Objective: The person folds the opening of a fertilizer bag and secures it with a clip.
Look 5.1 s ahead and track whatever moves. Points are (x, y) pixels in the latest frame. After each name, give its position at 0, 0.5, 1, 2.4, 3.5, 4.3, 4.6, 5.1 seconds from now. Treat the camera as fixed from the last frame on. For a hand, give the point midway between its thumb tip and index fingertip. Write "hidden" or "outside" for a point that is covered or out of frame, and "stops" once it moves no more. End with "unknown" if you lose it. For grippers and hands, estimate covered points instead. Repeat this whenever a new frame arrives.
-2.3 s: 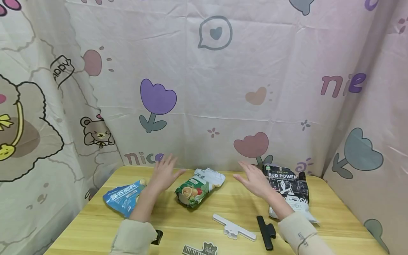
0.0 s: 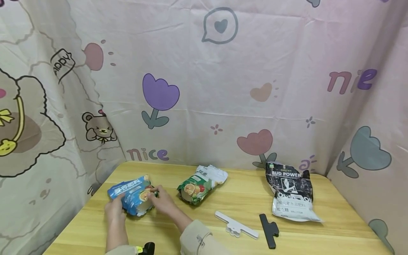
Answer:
blue fertilizer bag: (133, 196) (136, 195) (139, 195) (145, 193) (150, 192) (149, 194) (149, 195) (146, 196)
right hand: (142, 194) (147, 195) (150, 195) (152, 208) (157, 196) (157, 194) (157, 196) (154, 197)

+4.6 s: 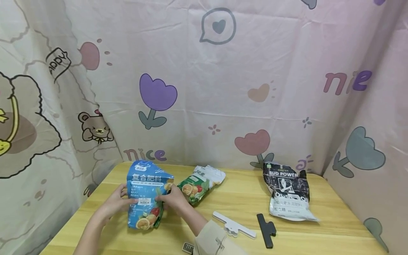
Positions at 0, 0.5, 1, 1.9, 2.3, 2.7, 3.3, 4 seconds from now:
left hand: (128, 195) (126, 194) (123, 192) (123, 191) (123, 191) (122, 191) (115, 176) (135, 183)
right hand: (155, 196) (152, 197) (149, 198) (148, 196) (148, 196) (148, 195) (149, 181) (146, 187)

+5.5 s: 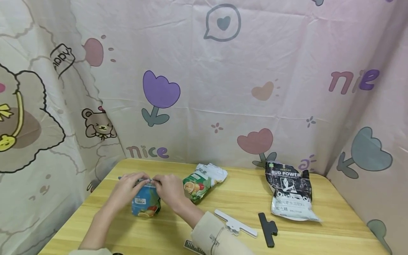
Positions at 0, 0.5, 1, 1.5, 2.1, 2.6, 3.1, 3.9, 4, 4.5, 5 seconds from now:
left hand: (143, 183) (138, 181) (133, 181) (124, 180) (122, 181) (122, 182) (130, 184) (140, 188) (140, 188) (141, 188) (141, 185)

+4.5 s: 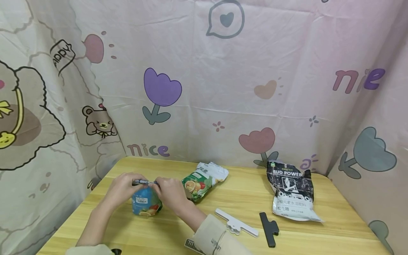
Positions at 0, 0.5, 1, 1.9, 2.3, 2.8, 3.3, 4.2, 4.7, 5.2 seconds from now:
left hand: (141, 187) (142, 184) (141, 184) (132, 182) (128, 181) (121, 181) (121, 180) (133, 184) (140, 189) (140, 188)
right hand: (147, 187) (148, 186) (147, 187) (151, 186) (154, 189) (155, 188) (156, 188) (150, 185) (147, 189) (147, 189)

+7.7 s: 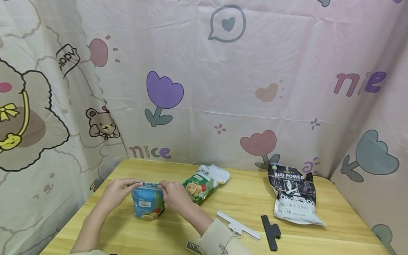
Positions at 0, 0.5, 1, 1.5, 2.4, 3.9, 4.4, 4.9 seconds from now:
left hand: (136, 185) (138, 190) (138, 191) (138, 191) (143, 190) (142, 187) (139, 188) (135, 186)

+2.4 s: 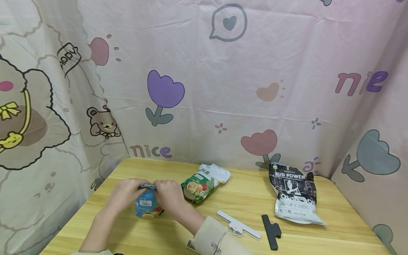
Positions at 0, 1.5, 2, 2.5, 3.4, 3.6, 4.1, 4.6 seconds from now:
left hand: (143, 189) (142, 186) (139, 187) (136, 185) (133, 182) (132, 182) (130, 180) (126, 180)
right hand: (149, 191) (149, 189) (150, 190) (152, 190) (157, 190) (158, 190) (160, 190) (162, 191)

